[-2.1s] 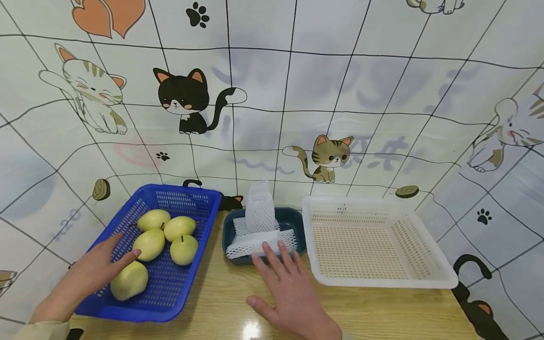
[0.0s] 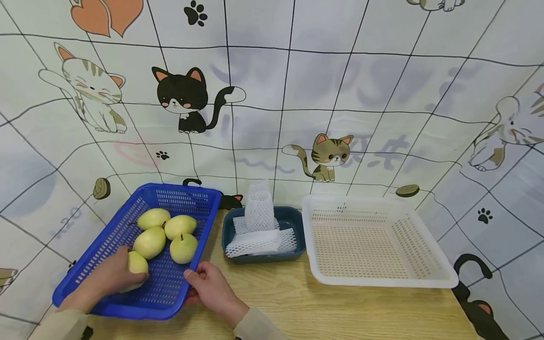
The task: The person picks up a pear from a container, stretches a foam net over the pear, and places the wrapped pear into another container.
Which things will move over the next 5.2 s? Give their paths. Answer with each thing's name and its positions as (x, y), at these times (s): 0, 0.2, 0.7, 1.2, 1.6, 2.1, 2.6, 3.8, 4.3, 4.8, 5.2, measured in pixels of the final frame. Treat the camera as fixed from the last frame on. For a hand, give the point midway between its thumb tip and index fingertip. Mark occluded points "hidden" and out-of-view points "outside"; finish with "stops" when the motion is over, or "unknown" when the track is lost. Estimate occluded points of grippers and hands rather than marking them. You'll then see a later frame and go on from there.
yellow-green pear: hidden (128, 258) (147, 243) (193, 256) (244, 281) (265, 305) (268, 316) (270, 321) stops
white foam net sleeve: (253, 244) (253, 244) (253, 244) (253, 244) (253, 244) (253, 244) (253, 244) (253, 244) (253, 243) (266, 245) (278, 259)
right hand: (189, 275) (188, 275) (203, 269) (252, 254) (289, 256) (302, 276) (300, 289) (282, 253) (269, 241) (289, 239) (300, 247)

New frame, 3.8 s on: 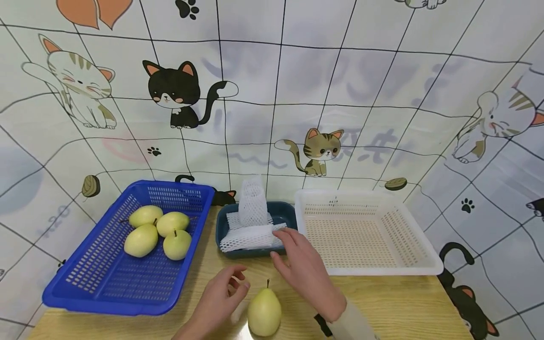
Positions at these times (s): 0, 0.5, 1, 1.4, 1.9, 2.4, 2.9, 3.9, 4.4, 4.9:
white foam net sleeve: (247, 239) (247, 237) (260, 239) (271, 251) (267, 250) (264, 240) (269, 245) (271, 260) (265, 262) (264, 262)
left hand: (251, 277) (235, 271) (229, 255) (253, 254) (249, 253) (256, 253) (265, 257) (255, 251) (251, 245) (248, 254)
right hand: (276, 246) (263, 235) (282, 232) (293, 239) (294, 236) (272, 254) (278, 248) (289, 242) (289, 244) (285, 253)

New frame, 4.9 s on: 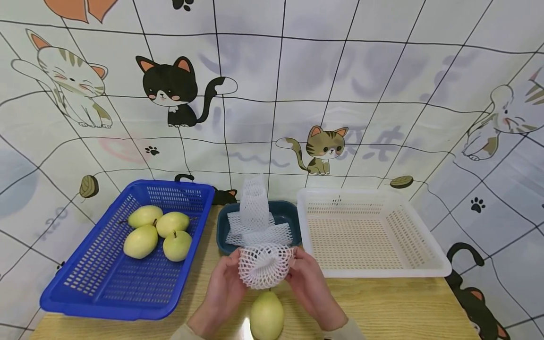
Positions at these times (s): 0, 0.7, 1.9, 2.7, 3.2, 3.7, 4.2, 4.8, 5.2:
yellow-green pear: (267, 315) (267, 315) (267, 315) (266, 319) (266, 319) (266, 315) (268, 299) stops
white foam net sleeve: (265, 265) (266, 269) (266, 282) (270, 283) (268, 278) (268, 281) (268, 280) (269, 285) (267, 286)
left hand: (249, 256) (256, 282) (251, 303) (267, 307) (270, 308) (270, 309) (269, 301) (269, 299) (263, 291)
right hand: (287, 256) (286, 283) (285, 298) (277, 317) (272, 309) (271, 310) (277, 301) stops

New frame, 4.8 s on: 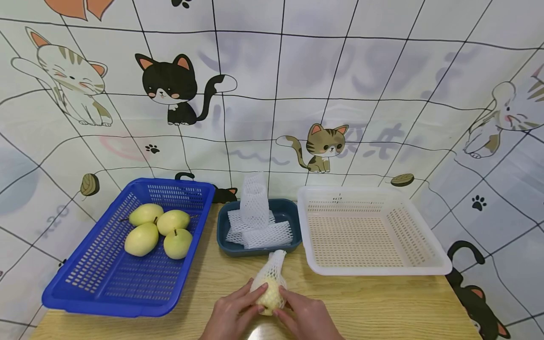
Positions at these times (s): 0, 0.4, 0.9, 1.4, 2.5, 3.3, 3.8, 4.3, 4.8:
yellow-green pear: (269, 294) (266, 294) (266, 296) (264, 298) (263, 291) (259, 295) (261, 295) (255, 286) (258, 284)
white foam net sleeve: (269, 283) (267, 284) (267, 286) (264, 286) (262, 280) (259, 282) (262, 282) (258, 276) (258, 274)
left hand: (269, 297) (263, 288) (266, 293) (265, 292) (259, 277) (260, 278) (264, 283) (256, 274) (254, 269)
right hand: (279, 300) (277, 301) (277, 297) (268, 297) (271, 295) (278, 272) (281, 271) (281, 278) (271, 283)

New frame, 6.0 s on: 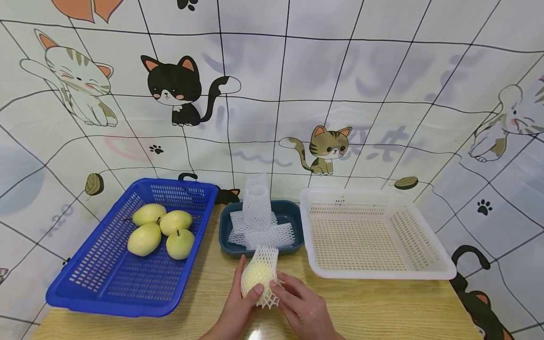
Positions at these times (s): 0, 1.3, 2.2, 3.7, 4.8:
yellow-green pear: (258, 280) (268, 284) (298, 271) (331, 219) (333, 236)
white foam net sleeve: (262, 277) (270, 283) (297, 270) (331, 219) (333, 235)
left hand: (255, 268) (268, 276) (253, 262) (243, 255) (247, 258)
right hand: (276, 292) (282, 268) (302, 261) (327, 218) (334, 212)

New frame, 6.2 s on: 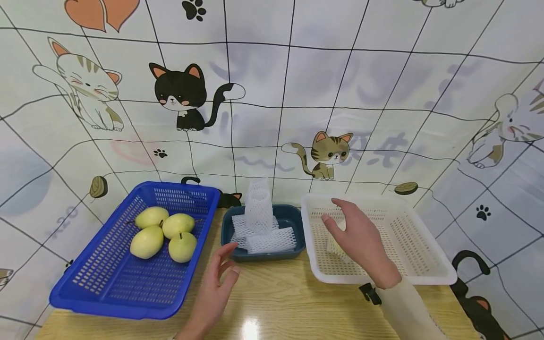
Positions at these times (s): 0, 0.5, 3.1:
left hand: (239, 255) (191, 236) unknown
right hand: (332, 209) (277, 240) (190, 305)

